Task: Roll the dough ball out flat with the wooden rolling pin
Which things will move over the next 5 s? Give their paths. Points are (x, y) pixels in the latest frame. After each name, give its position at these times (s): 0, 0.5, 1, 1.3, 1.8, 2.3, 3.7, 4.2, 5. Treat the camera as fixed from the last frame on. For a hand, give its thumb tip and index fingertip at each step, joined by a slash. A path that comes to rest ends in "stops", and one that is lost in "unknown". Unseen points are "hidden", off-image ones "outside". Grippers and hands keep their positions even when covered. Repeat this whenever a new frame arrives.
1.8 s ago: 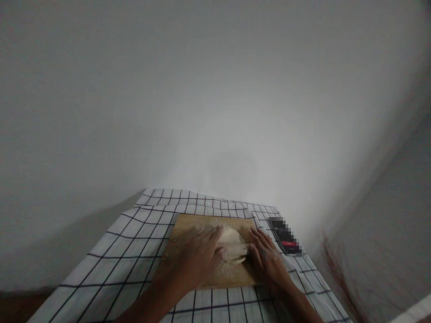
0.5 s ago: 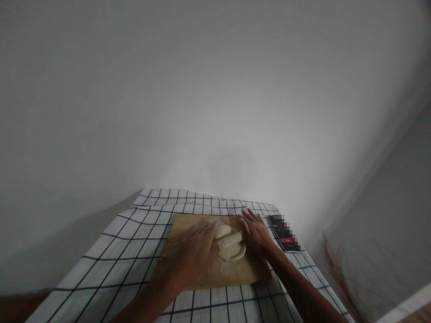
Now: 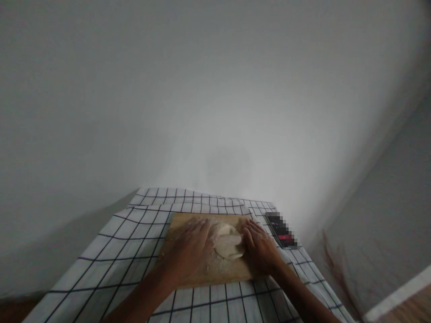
wooden rolling pin: (228, 240) (229, 250) (224, 235) (230, 250) (228, 238) (228, 240) (229, 253) (225, 234) (229, 251)
left hand: (214, 238)/(212, 224) (217, 243)/(216, 226) (212, 236)/(210, 223) (215, 241)/(216, 225) (214, 236)/(215, 224) (215, 238)/(215, 224) (216, 240)/(217, 228) (217, 235)/(217, 223) (217, 248)/(218, 227)
right hand: (245, 232)/(239, 227) (250, 262)/(247, 237) (235, 216)/(231, 212) (257, 271)/(249, 248) (241, 218)/(239, 211) (247, 232)/(240, 226) (258, 288)/(254, 264) (233, 212)/(229, 207) (252, 266)/(247, 242)

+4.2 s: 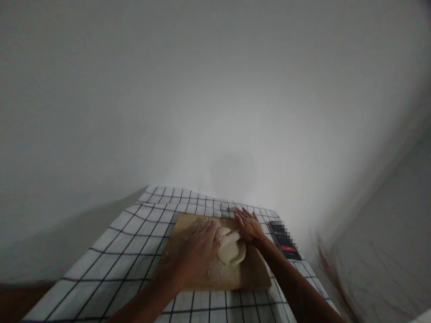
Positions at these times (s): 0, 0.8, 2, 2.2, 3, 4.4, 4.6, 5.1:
wooden rolling pin: (228, 239) (232, 257) (230, 250) (227, 241) (226, 239) (225, 235) (223, 237) (229, 251)
left hand: (221, 240)/(220, 227) (220, 253)/(222, 231) (216, 246)/(218, 232) (211, 237)/(217, 229) (210, 228)/(217, 220) (215, 215)/(220, 212) (212, 222)/(216, 216) (212, 273)/(224, 247)
right hand: (237, 217)/(233, 212) (254, 274)/(250, 249) (248, 245)/(241, 236) (239, 223)/(235, 223) (245, 231)/(236, 232) (245, 230)/(239, 227) (245, 230)/(239, 228) (246, 231)/(238, 231)

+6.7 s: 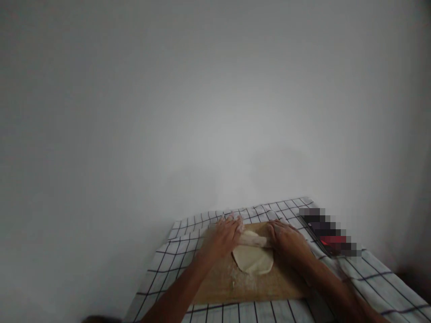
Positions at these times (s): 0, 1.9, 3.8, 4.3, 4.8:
wooden rolling pin: (253, 240) (255, 237) (276, 227) (258, 206) (261, 213)
round piece of pale dough: (253, 255) (255, 249) (252, 265) (251, 266) hidden
wooden cutting board: (245, 261) (245, 261) (238, 275) (242, 277) (242, 277)
left hand: (237, 232)/(244, 224) (240, 232)/(244, 222) (212, 235)/(205, 246) (246, 252)/(245, 244) unknown
right hand: (273, 233)/(267, 231) (265, 226)/(262, 226) (291, 249)/(285, 249) (257, 224)/(263, 228) (262, 229)/(268, 236)

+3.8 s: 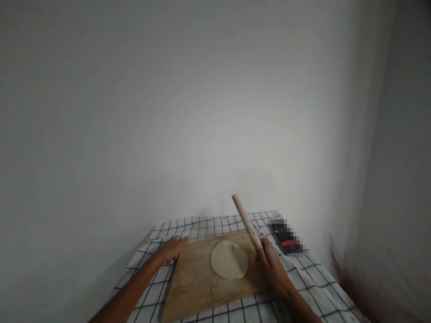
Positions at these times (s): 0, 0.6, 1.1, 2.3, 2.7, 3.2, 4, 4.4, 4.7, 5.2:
wooden rolling pin: (251, 230) (238, 213) (240, 219) (225, 248) (225, 249) (223, 252) (224, 250) (223, 256) (227, 264) (223, 252)
left hand: (197, 236)/(188, 246) (223, 252)/(223, 246) unknown
right hand: (259, 245)/(255, 248) (236, 226)/(240, 231) (239, 232)/(243, 239) (233, 247)/(237, 249) (238, 239)/(238, 243) (235, 243)/(232, 245) (237, 236)/(235, 240) (236, 240)/(233, 243) stops

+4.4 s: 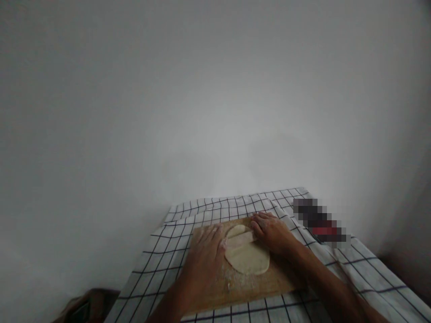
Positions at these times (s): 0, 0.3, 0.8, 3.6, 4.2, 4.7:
wooden rolling pin: (239, 240) (244, 250) (240, 235) (247, 238) (246, 261) (245, 235)
left hand: (222, 245)/(227, 230) (239, 298)/(236, 262) (224, 230)/(230, 219) (231, 238)/(233, 225) (230, 254)/(234, 234) (228, 241)/(231, 226)
right hand: (253, 223)/(249, 224) (255, 222)/(251, 226) (254, 222)/(250, 225) (256, 220)/(253, 221) (267, 281)/(258, 252) (255, 212)/(252, 212)

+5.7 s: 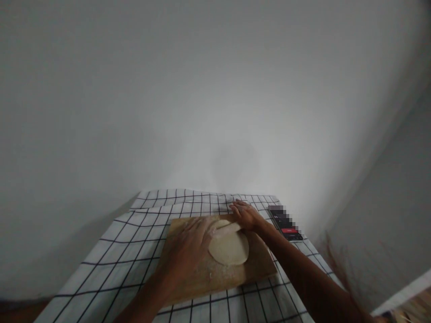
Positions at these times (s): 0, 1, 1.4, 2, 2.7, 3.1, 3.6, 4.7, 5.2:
wooden rolling pin: (226, 231) (224, 229) (224, 230) (230, 240) (223, 228) (229, 241) (220, 226) (223, 233) (221, 230)
left hand: (212, 230)/(215, 221) (211, 233)/(213, 222) (212, 235)/(211, 222) (217, 242)/(217, 223) (210, 231)/(207, 218) (213, 237)/(215, 222) (207, 230)/(210, 222) (211, 236)/(214, 221) (206, 228)/(206, 219)
right hand: (234, 210)/(229, 210) (234, 197)/(229, 204) (232, 208)/(227, 211) (250, 242)/(242, 230) (233, 209)/(230, 210) (250, 259)/(244, 237) (230, 199)/(226, 201) (237, 217)/(233, 210) (234, 218)/(230, 216)

